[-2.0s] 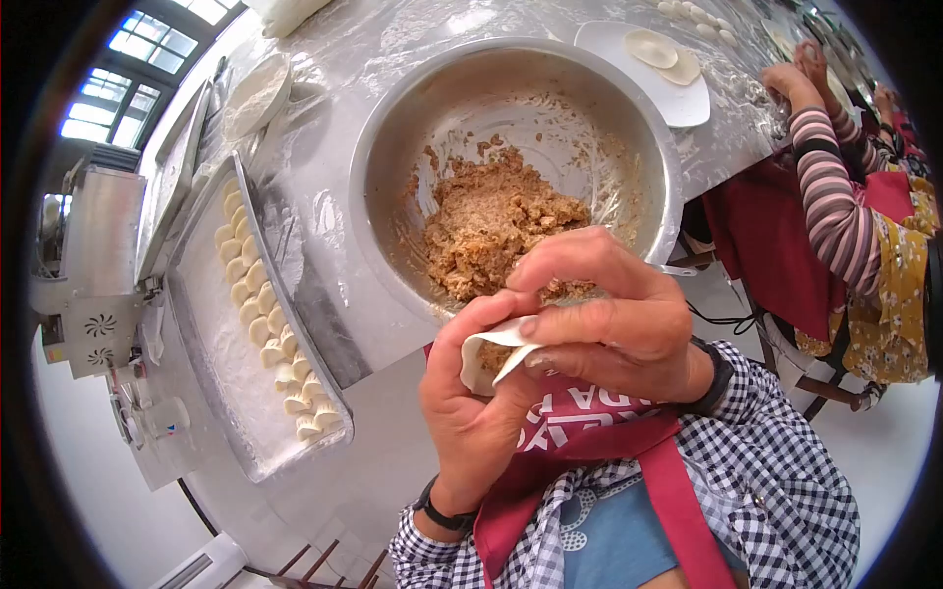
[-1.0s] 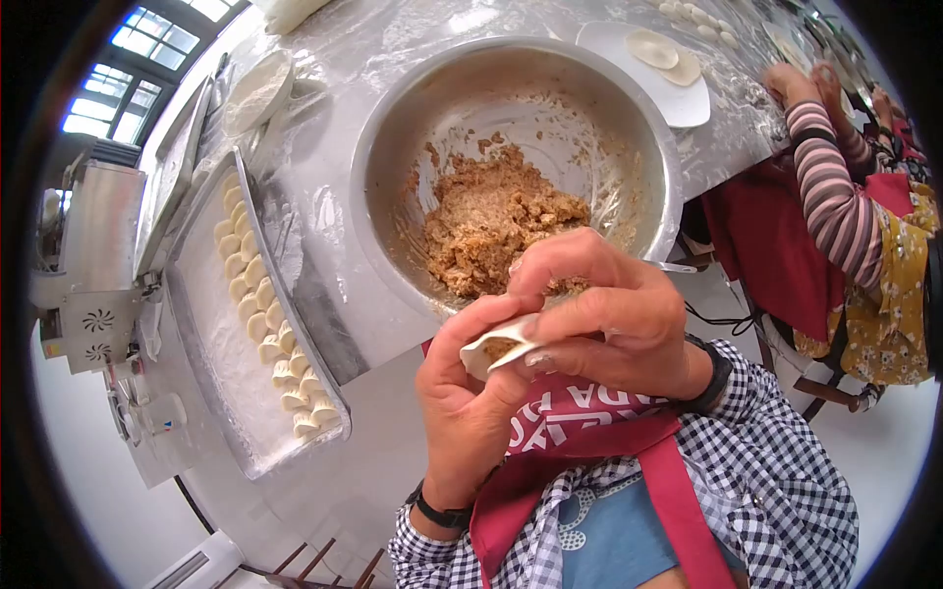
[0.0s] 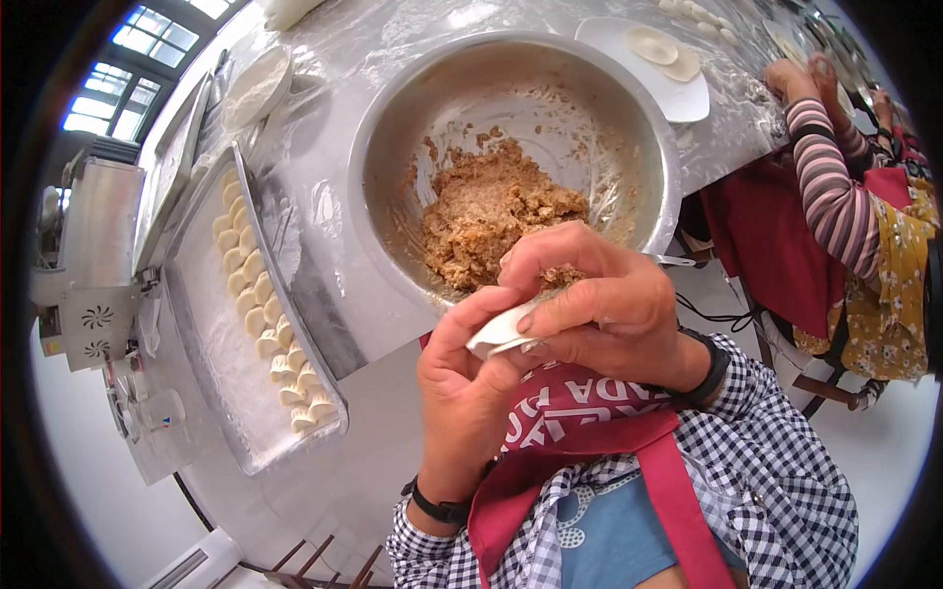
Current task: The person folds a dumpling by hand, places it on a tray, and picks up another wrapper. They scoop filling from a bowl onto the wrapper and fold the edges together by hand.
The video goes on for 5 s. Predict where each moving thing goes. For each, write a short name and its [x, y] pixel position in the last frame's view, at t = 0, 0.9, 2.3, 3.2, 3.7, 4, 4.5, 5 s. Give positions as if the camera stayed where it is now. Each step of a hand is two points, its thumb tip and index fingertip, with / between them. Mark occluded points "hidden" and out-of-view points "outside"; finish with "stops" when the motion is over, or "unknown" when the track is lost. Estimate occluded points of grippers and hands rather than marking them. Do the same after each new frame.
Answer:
white filled dumpling: [507, 331] [533, 340] [526, 320] [526, 319] [543, 331] [553, 329] [549, 334] [553, 340]
left hand: [531, 347]/[508, 285] [544, 352]/[511, 275] [522, 336]/[509, 276] [526, 336]/[515, 274] [533, 342]/[502, 262] [535, 343]/[505, 272] [504, 333]/[528, 280] [505, 332]/[538, 292]
right hand: [526, 356]/[532, 335] [534, 361]/[520, 312] [527, 335]/[532, 308] [527, 331]/[532, 308] [536, 332]/[533, 308] [541, 344]/[535, 313] [534, 342]/[534, 315] [537, 342]/[543, 331]

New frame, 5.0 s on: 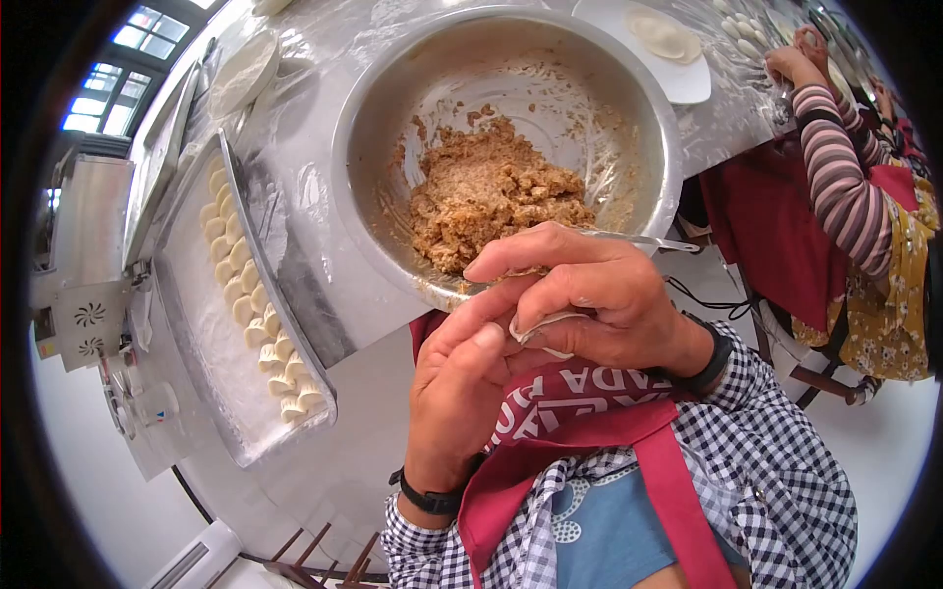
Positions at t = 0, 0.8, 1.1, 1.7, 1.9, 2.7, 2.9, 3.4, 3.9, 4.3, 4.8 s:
white filled dumpling: [545, 330] [553, 332] [539, 341] [527, 337] [526, 334] [520, 320] [520, 327] [506, 333] [519, 319] [529, 315] [528, 313]
left hand: [492, 322]/[529, 278] [452, 318]/[526, 280] [454, 311]/[529, 277] [460, 306]/[522, 280] [457, 305]/[518, 271] [460, 296]/[503, 251] [450, 291]/[492, 246] [449, 298]/[485, 251] [476, 309]/[514, 274] [464, 300]/[534, 264] [457, 292]/[538, 255]
right hand: [527, 333]/[534, 321] [525, 361]/[534, 333] [531, 364]/[538, 341] [530, 361]/[518, 331] [523, 348]/[514, 318] [503, 347]/[494, 303] [508, 340]/[496, 294] [506, 343]/[488, 301] [526, 366]/[513, 312] [532, 354]/[526, 321] [530, 347]/[537, 332]

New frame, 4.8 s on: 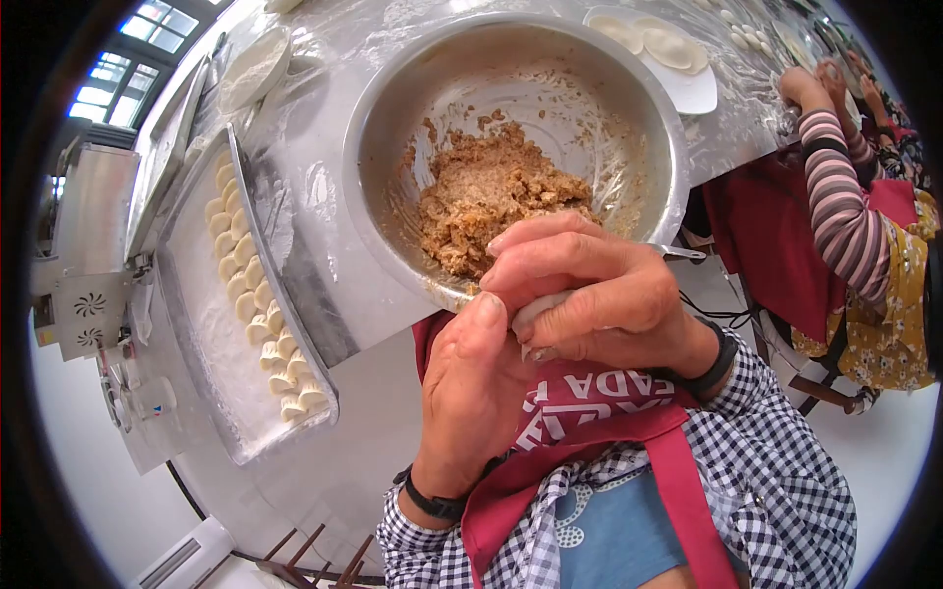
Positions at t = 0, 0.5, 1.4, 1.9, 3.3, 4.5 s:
white filled dumpling: [539, 315] [539, 334] [548, 319] [542, 318] [522, 309] [516, 308]
left hand: [470, 292]/[549, 259] [482, 294]/[563, 269] [495, 295]/[562, 278] [472, 292]/[551, 264] [420, 281]/[490, 238] [439, 285]/[503, 276]
right hand: [539, 349]/[548, 334] [535, 342]/[549, 325] [538, 355]/[548, 337] [546, 345]/[547, 330] [516, 345]/[503, 274] [536, 319]/[551, 293]

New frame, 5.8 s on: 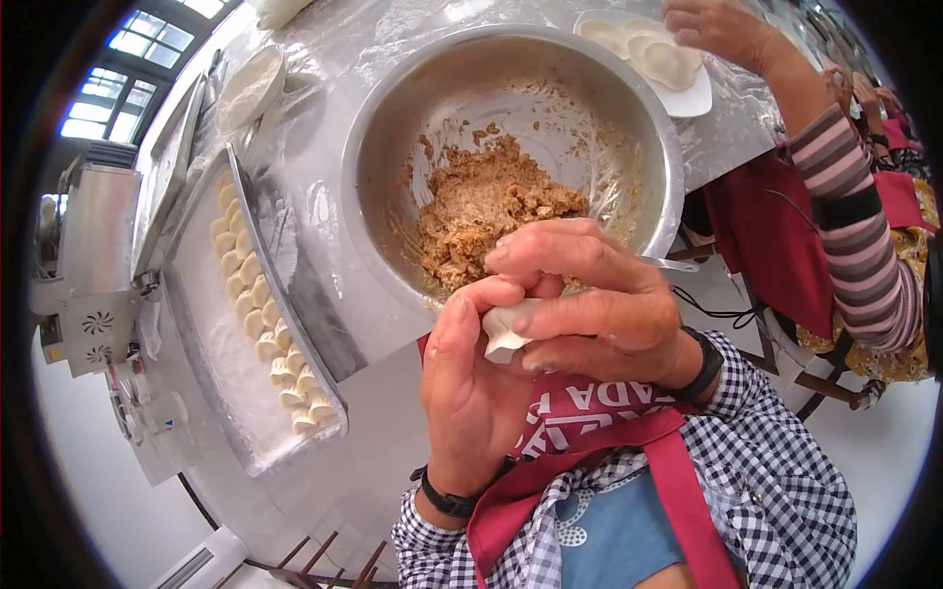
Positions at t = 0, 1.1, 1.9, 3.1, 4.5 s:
white filled dumpling: [508, 330] [526, 329] [542, 351] [521, 344] [228, 417]
left hand: [442, 307]/[504, 288] [451, 303]/[535, 275] [462, 304]/[545, 270] [445, 291]/[506, 248] [234, 412]/[233, 397]
right hand: [527, 358]/[533, 331] [527, 357]/[536, 339] [540, 361]/[531, 329] [528, 367]/[514, 302] [747, 262]/[734, 252]

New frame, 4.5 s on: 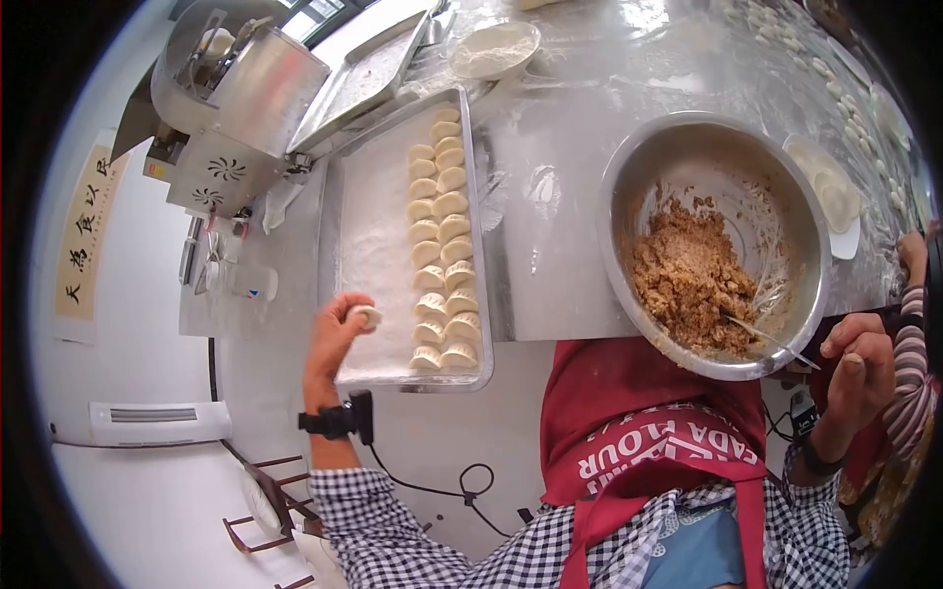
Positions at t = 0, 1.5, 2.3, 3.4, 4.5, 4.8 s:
white filled dumpling: [364, 317] [409, 146] [417, 138] stops
left hand: [364, 315]/[370, 302] [400, 150]/[404, 144] [406, 140]/[404, 130] [433, 301]/[429, 296] [439, 309]/[434, 299] [439, 309]/[439, 302]
right hand: [855, 357]/[847, 354] [847, 303]/[848, 312] [840, 298]/[841, 310] [833, 317]/[831, 324] [825, 319]/[825, 323] [826, 315]/[824, 320]

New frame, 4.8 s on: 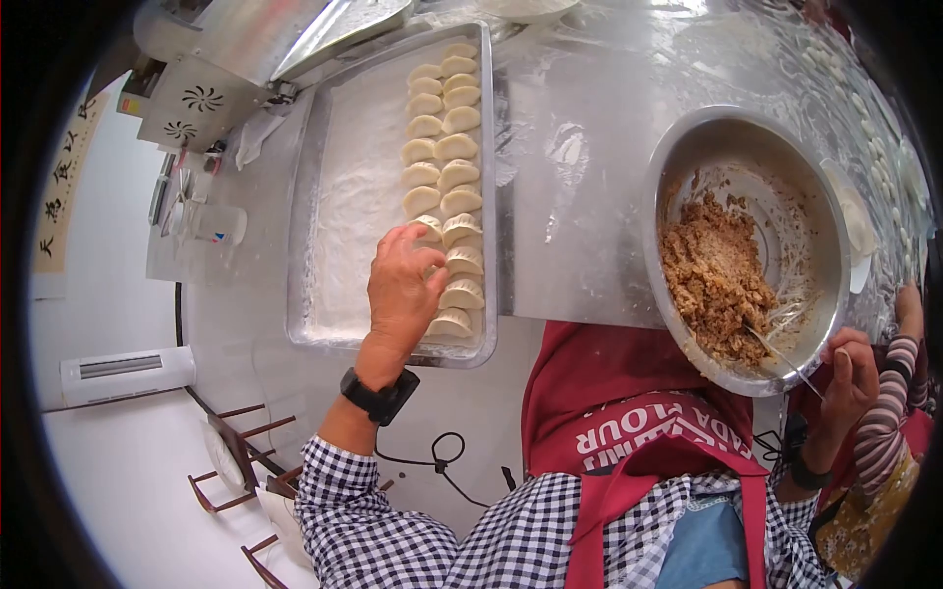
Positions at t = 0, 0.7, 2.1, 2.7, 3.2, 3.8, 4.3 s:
left hand: [436, 271]/[437, 263] [414, 250]/[413, 234] [447, 197]/[448, 192] [403, 227]/[409, 214] [404, 218]/[406, 205] [385, 213]/[387, 176] [664, 445]/[685, 425]
right hand: [840, 351]/[836, 354] [835, 351]/[831, 356] [836, 349]/[832, 353] [830, 346]/[828, 349] [834, 349]/[832, 351] [882, 291]/[879, 288] [851, 238]/[848, 236]

